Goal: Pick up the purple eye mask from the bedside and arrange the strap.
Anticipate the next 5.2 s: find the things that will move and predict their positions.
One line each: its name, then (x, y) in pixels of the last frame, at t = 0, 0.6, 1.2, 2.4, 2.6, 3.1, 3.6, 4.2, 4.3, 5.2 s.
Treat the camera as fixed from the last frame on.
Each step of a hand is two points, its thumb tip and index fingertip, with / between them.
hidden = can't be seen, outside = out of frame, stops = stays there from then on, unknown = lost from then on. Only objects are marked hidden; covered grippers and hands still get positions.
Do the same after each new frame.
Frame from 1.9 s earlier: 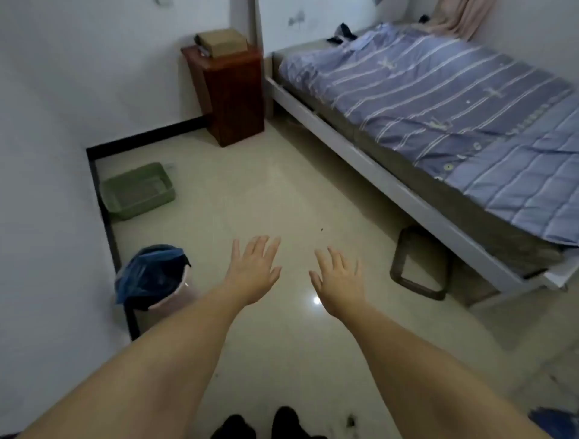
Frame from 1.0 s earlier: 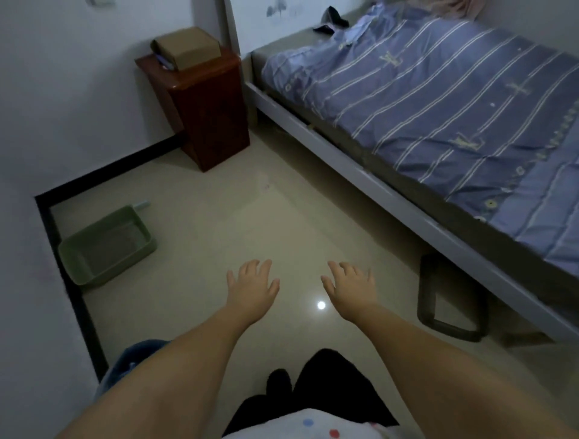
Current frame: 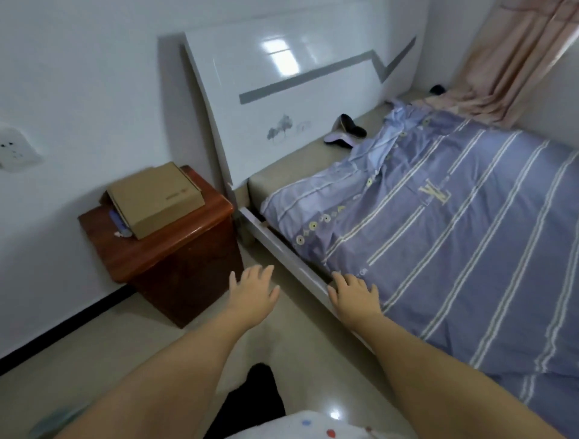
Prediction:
purple eye mask: (340, 139) (340, 139) (340, 139) (330, 104) (332, 93) (322, 73) (269, 114) (280, 123) (288, 114) hidden
left hand: (276, 284)/(270, 264) (297, 170)/(295, 166) (313, 164)/(315, 160) (323, 98)/(323, 99) (327, 91)/(330, 92) (310, 95)/(302, 97) (215, 96)/(212, 99) (211, 107)/(243, 109) (266, 140)/(293, 172) unknown
right hand: (329, 286)/(334, 273) (333, 174)/(336, 173) (337, 151)/(341, 146) (344, 108)/(331, 100) (345, 91)/(337, 80) (326, 73)/(323, 68) (275, 123)/(274, 121) (284, 127)/(285, 123) (294, 118)/(292, 112) unknown

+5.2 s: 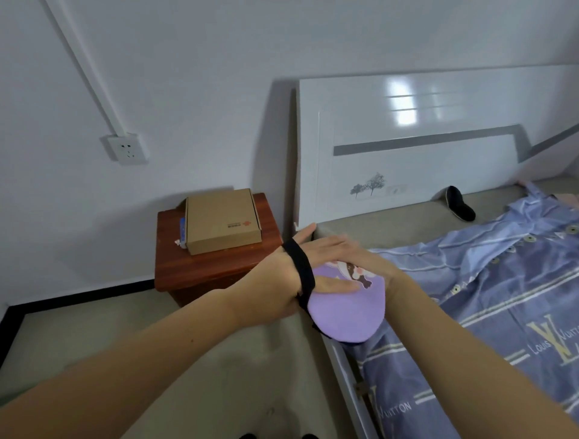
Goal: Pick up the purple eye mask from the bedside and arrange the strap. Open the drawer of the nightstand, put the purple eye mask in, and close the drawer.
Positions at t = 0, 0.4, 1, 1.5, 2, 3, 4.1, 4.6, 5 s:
purple eye mask: hidden hidden (295, 278) (265, 266) (240, 303) (277, 289) (205, 294) (198, 292) (198, 292)
wooden nightstand drawer: hidden hidden hidden hidden (218, 272) (230, 285) (223, 287) stops

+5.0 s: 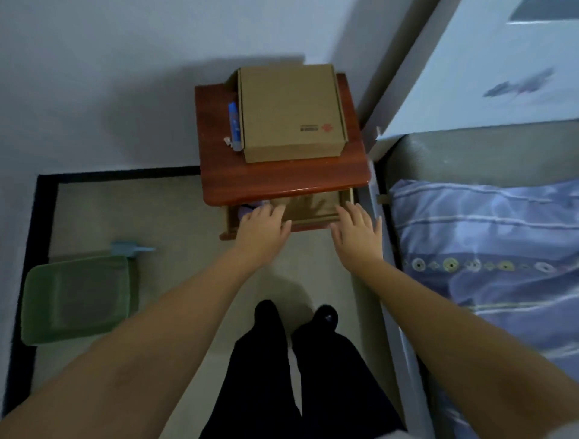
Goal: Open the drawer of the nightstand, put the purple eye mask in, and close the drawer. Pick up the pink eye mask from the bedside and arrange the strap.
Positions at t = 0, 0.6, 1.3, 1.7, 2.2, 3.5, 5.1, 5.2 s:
left hand: (287, 221)/(280, 208) (542, 188)/(540, 166) (553, 156)/(556, 146) (537, 180)/(557, 158) (559, 168)/(557, 147) outside outside outside
right hand: (334, 224)/(337, 207) outside outside outside outside outside outside outside

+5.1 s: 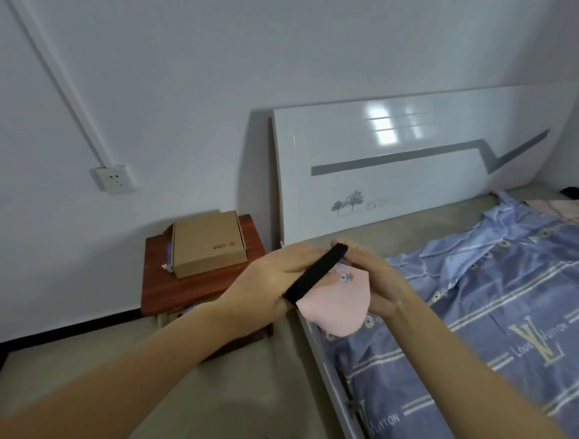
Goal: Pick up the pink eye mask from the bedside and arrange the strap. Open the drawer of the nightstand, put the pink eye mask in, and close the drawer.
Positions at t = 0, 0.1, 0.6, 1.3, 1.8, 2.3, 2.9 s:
pink eye mask with black lining: (335, 299) (321, 294) (281, 268) (213, 315) (220, 312) (218, 309) hidden
wooden nightstand drawer: (174, 320) (174, 320) (174, 320) (174, 320) (174, 320) (174, 320) (193, 278)
left hand: (309, 289)/(324, 260) (298, 278)/(319, 254) (273, 262)/(283, 258) (203, 316)/(203, 318) (212, 320)/(213, 316) (181, 341)/(184, 337) (175, 309)/(175, 312)
right hand: (333, 251)/(328, 253) (335, 260)/(326, 260) (289, 247)/(294, 246) (225, 310)/(225, 317) (231, 308)/(232, 312) (245, 313)/(246, 324) (242, 287)/(239, 285)

